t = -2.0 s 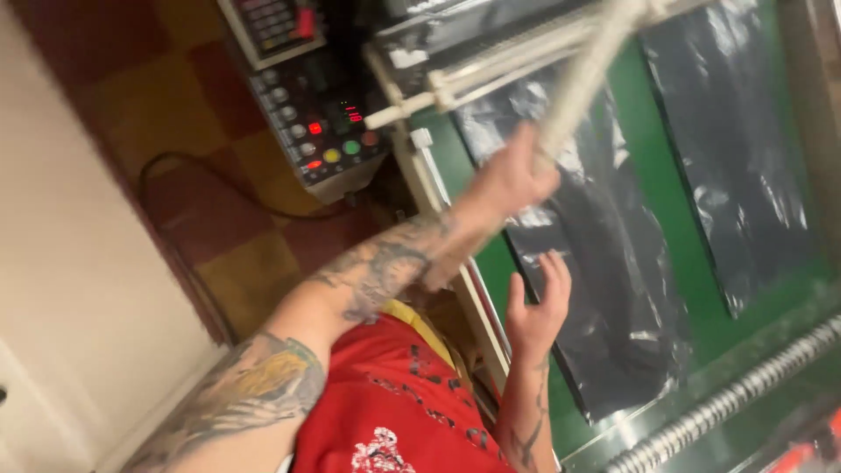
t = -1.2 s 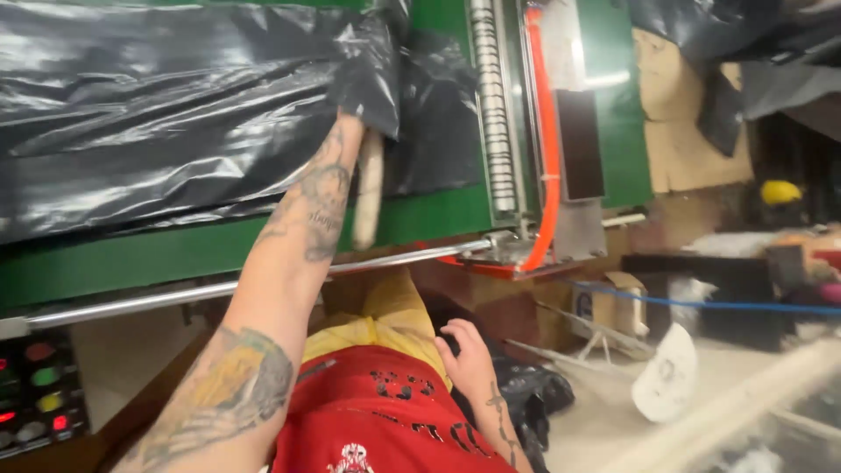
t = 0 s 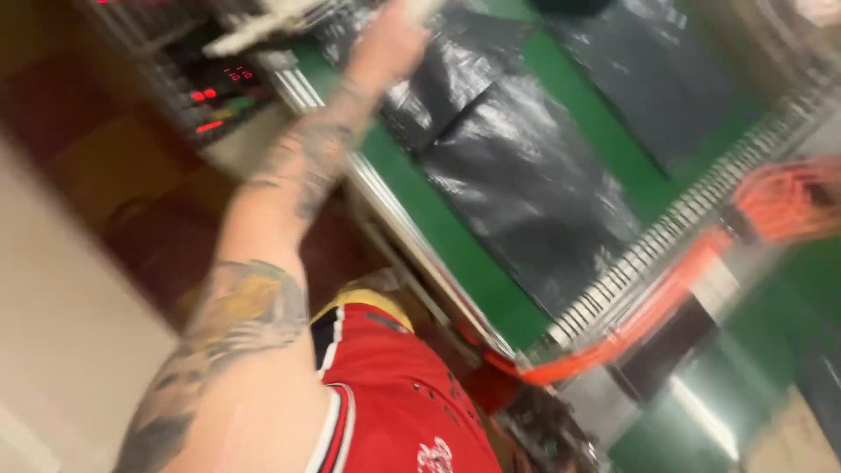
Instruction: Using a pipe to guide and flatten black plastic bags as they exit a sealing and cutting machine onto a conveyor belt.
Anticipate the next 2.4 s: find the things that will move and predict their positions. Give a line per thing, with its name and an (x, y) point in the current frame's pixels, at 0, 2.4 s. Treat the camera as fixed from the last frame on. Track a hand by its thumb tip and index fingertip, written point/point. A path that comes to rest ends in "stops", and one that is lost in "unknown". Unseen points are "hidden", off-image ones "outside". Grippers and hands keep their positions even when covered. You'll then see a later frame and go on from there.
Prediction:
right hand: (521, 463)/(551, 453) (524, 450)/(575, 472)

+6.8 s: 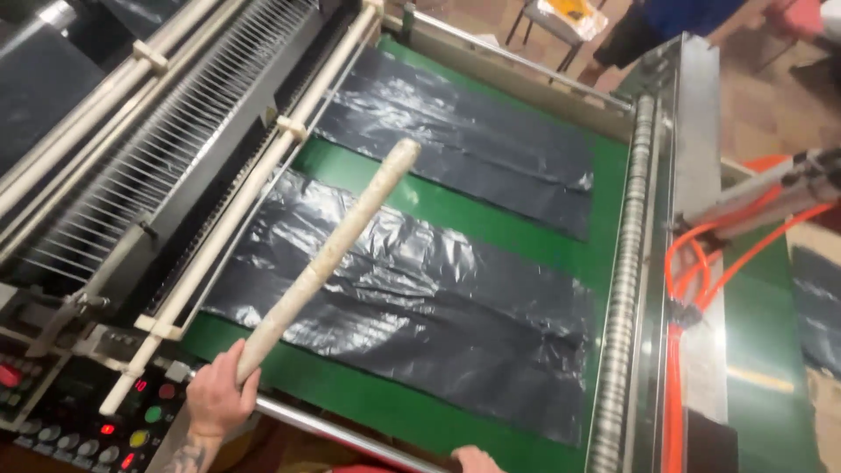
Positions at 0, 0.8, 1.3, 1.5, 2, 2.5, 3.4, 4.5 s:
long white wrapped pipe: (300, 292) (300, 291) (303, 281) (302, 285) (301, 283) (296, 283) (295, 267) (302, 279)

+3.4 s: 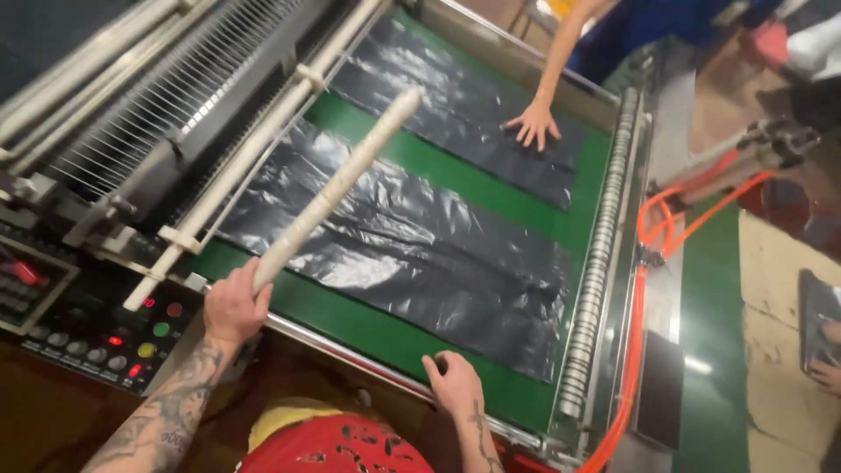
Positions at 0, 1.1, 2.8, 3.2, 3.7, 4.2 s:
long white wrapped pipe: (313, 214) (319, 224) (303, 231) (304, 227) (305, 223) (306, 219)
right hand: (426, 365)/(436, 373) (429, 368)/(440, 368) (431, 369)/(444, 371) outside outside outside

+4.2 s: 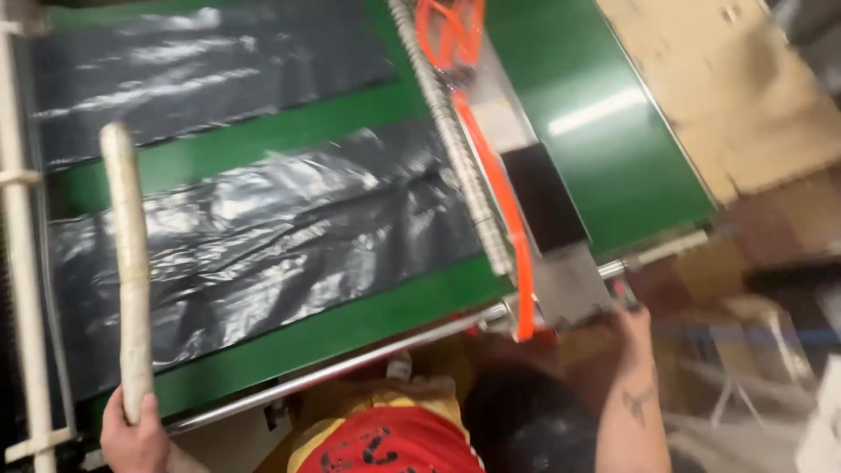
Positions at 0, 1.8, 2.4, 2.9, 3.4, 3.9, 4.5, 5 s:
long white wrapped pipe: (133, 302) hidden hidden (2, 241) (318, 146) (266, 238) (163, 305) (177, 318)
right hand: (605, 303)/(615, 296) (609, 299)/(634, 311) (609, 303)/(626, 314) (613, 292)/(626, 310) (558, 333)/(570, 333) (392, 348)/(393, 341) (338, 299)/(350, 266) (367, 321)/(381, 318)

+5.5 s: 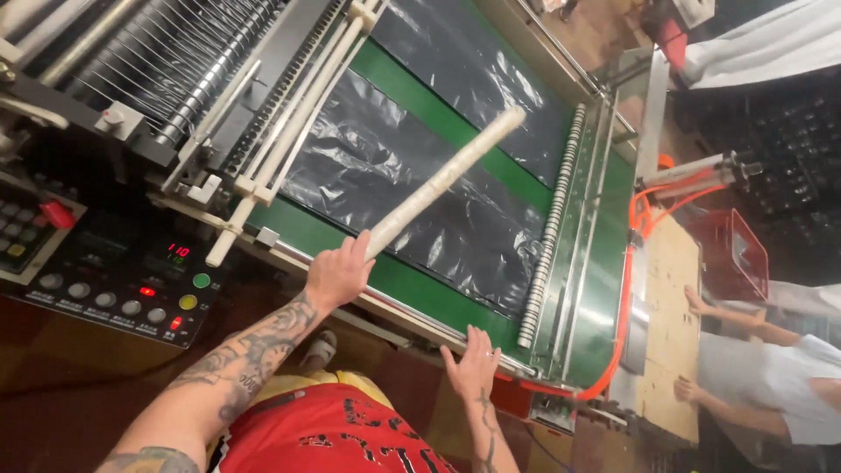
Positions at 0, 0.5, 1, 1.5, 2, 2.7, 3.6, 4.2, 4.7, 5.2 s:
long white wrapped pipe: (407, 210) (417, 202) (367, 193) (357, 170) (372, 124) (517, 207) (395, 191) (362, 141) (481, 175) (451, 180)
stack of black plastic bags: hidden hidden hidden hidden hidden (384, 191) (419, 204) (419, 204) (401, 188) (450, 196)
left hand: (375, 263)/(366, 234) (380, 262)/(370, 234) (362, 254)/(340, 230) (348, 228)/(332, 199) (371, 158)/(352, 138) (543, 203)/(530, 199) (365, 250)/(352, 219) (358, 183)/(341, 147) (481, 182)/(474, 174) (443, 190)/(442, 168)
right hand: (444, 350)/(471, 330) (456, 344)/(461, 330) (452, 345)/(454, 337) (465, 348)/(475, 332) (470, 320)/(474, 314) (471, 321)/(475, 325) (443, 294)/(465, 273) (447, 290)/(462, 273) (466, 286)/(466, 294) (465, 281)/(476, 272)

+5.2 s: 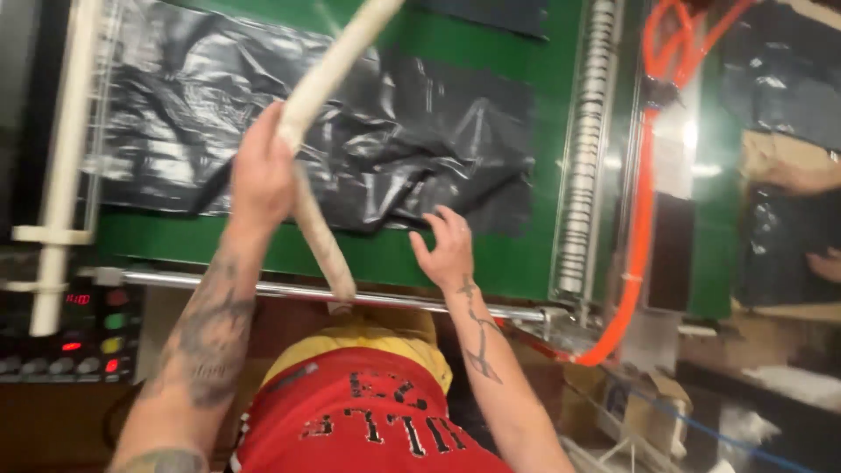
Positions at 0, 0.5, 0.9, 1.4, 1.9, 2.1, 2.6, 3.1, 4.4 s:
long white wrapped pipe: (296, 118) (110, 148) outside (465, 88) (253, 156) (153, 124) (160, 16) (425, 114) (271, 134)
stack of black plastic bags: (322, 129) (322, 129) (322, 129) (325, 119) (330, 147) (334, 149) (344, 141) (335, 130) (354, 135)
left hand: (282, 141)/(278, 105) (158, 224)/(139, 185) (161, 31)/outside (470, 84)/(471, 87) (243, 236)/(217, 199) (185, 193)/(137, 160) (189, 63)/(148, 31) (445, 79)/(442, 82) (270, 19)/(261, 27)
right hand: (412, 231)/(424, 215) (403, 237)/(421, 212) (401, 236)/(417, 212) (414, 246)/(424, 240) (405, 230)/(418, 213) (399, 235)/(415, 217) (400, 234)/(409, 218) (415, 244)/(422, 250) (411, 241)/(418, 246)

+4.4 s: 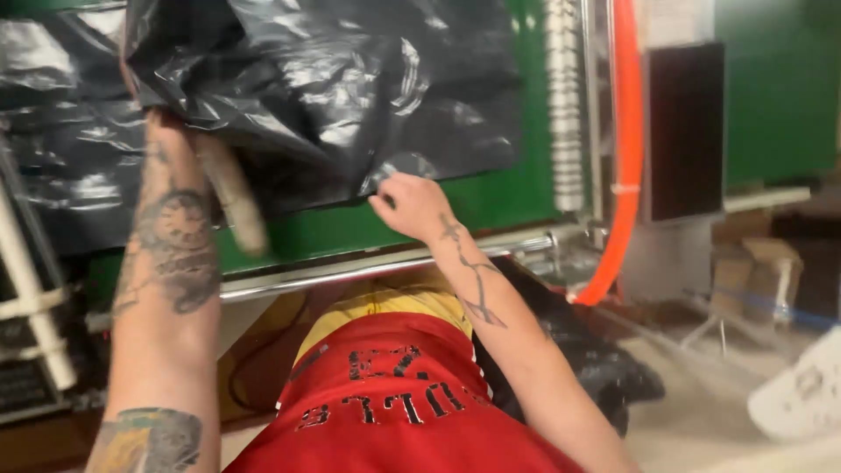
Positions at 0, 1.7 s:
long white wrapped pipe: (197, 125) (227, 82)
left hand: outside/(125, 5) (209, 28)/(187, 7)
right hand: (374, 198)/(386, 199) (391, 196)/(392, 198)

